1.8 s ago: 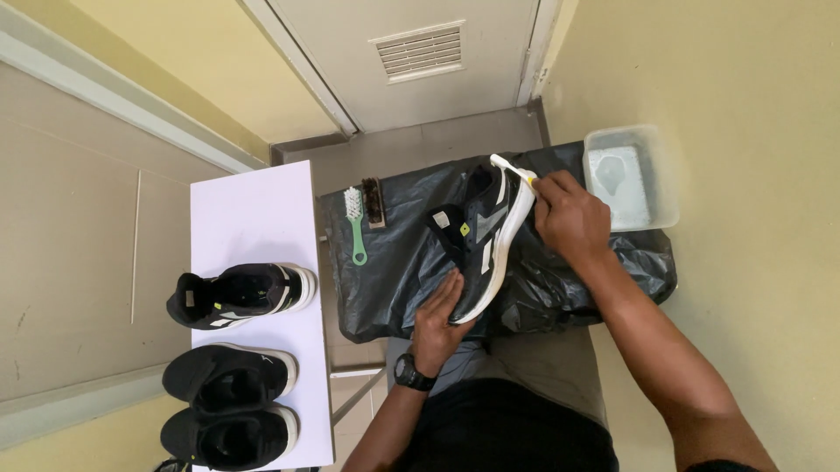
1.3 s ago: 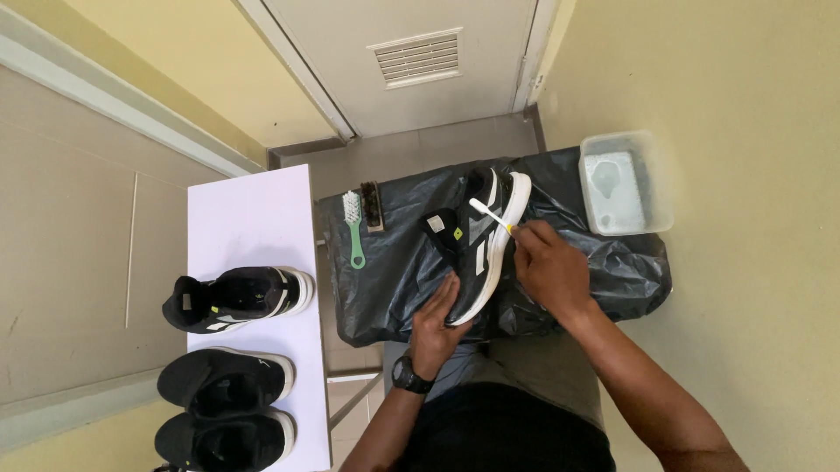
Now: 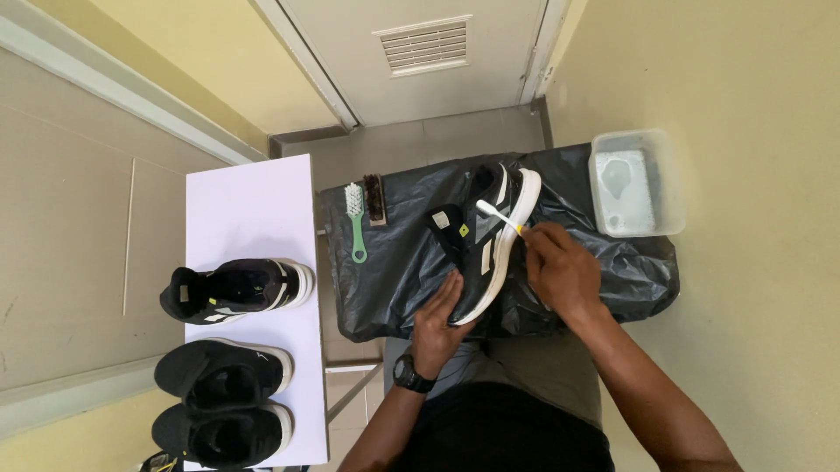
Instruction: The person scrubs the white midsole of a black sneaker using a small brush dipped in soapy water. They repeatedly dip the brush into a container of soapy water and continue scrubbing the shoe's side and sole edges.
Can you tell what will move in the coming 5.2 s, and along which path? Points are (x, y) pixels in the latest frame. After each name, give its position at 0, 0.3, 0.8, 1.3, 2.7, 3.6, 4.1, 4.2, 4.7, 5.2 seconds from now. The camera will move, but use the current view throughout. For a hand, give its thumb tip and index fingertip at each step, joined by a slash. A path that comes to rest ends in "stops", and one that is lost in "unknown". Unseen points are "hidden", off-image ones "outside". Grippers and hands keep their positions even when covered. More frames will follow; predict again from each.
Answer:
white and yellow toothbrush: (511, 224) (529, 196) (519, 215) (639, 186) (531, 186) (502, 229) (504, 231) (504, 243) (521, 206) (528, 187)
right hand: (530, 238)/(524, 238) (545, 211)/(541, 211) (536, 238)/(531, 234) (656, 216)/(650, 205) (549, 207)/(541, 204) (528, 244)/(521, 241) (536, 238)/(526, 243) (534, 252)/(523, 254) (546, 223)/(538, 224) (550, 203)/(542, 206)

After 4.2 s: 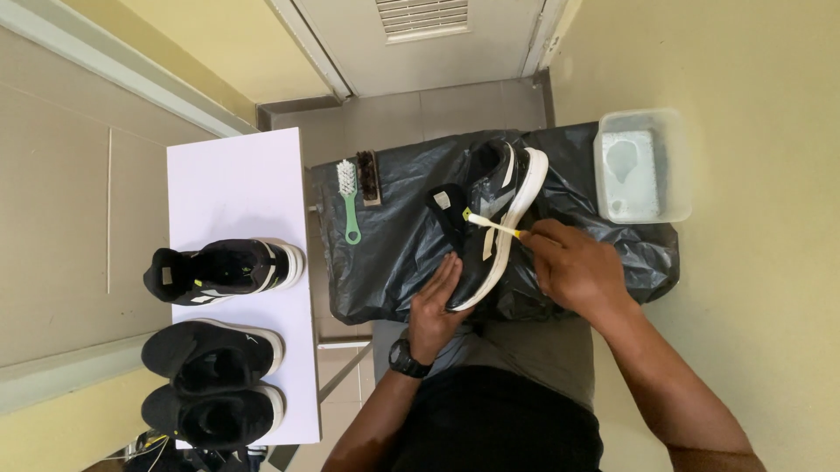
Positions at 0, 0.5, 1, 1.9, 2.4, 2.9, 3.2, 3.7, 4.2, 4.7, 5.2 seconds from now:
white and yellow toothbrush: (504, 229) (523, 189) (531, 168) (530, 171) (524, 142) (545, 170) (550, 184) (540, 154) (517, 226) (526, 200) (528, 175)
right hand: (536, 239)/(524, 241) (549, 207)/(540, 208) (554, 187)/(545, 190) (553, 191)/(546, 192) (552, 155)/(545, 155) (576, 189)/(565, 191) (585, 201)/(573, 205) (565, 178)/(555, 173) (538, 253)/(527, 247) (544, 226)/(535, 220) (546, 203)/(536, 200)

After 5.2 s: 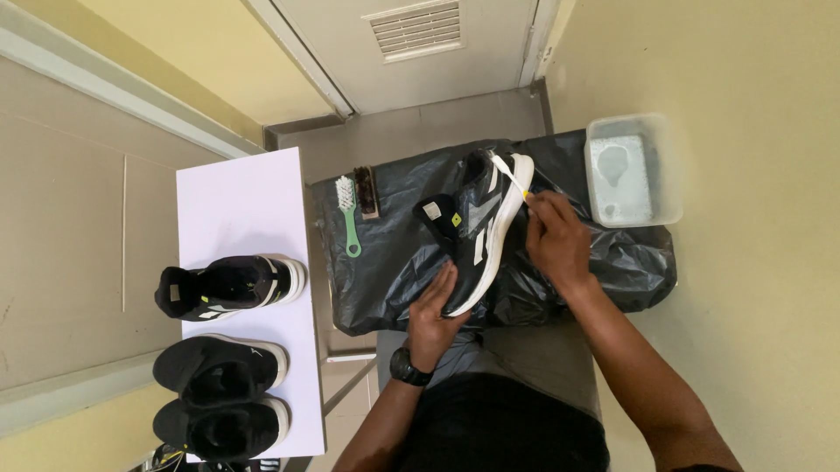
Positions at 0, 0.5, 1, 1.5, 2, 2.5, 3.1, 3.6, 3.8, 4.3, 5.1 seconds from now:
white and yellow toothbrush: (517, 182) (499, 265) (502, 250) (521, 206) (506, 268) (501, 242) (523, 206) (512, 270) (511, 263) (532, 194) (488, 304)
right hand: (536, 209)/(526, 206) (519, 287)/(509, 285) (526, 268)/(516, 269) (542, 232)/(531, 223) (535, 283)/(521, 287) (526, 257)/(517, 257) (549, 228)/(539, 225) (541, 283)/(531, 290) (541, 275)/(529, 282) (555, 217)/(546, 214) (514, 321)/(507, 322)

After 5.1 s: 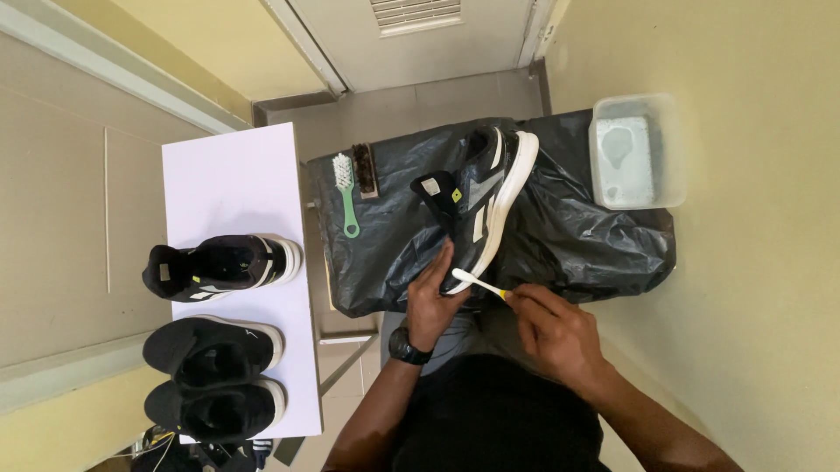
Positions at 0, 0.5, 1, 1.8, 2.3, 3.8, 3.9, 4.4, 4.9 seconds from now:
white and yellow toothbrush: (490, 287) (517, 251) (492, 296) (518, 244) (487, 299) (480, 320) (485, 320) (466, 306) (477, 310)
left hand: (471, 281)/(451, 242) (473, 284)/(455, 243) (474, 284)/(453, 243) (476, 287)/(455, 246) (469, 286)/(450, 244) (453, 284)/(451, 248) (450, 287)/(450, 248) (453, 283)/(450, 248) (459, 278)/(447, 246)
right hand: (515, 304)/(508, 306) (545, 272)/(530, 269) (517, 317)/(502, 308) (541, 268)/(530, 263) (513, 315)/(500, 308) (507, 334)/(496, 329) (519, 329)/(502, 334) (496, 320)/(481, 314) (504, 323)/(492, 317)

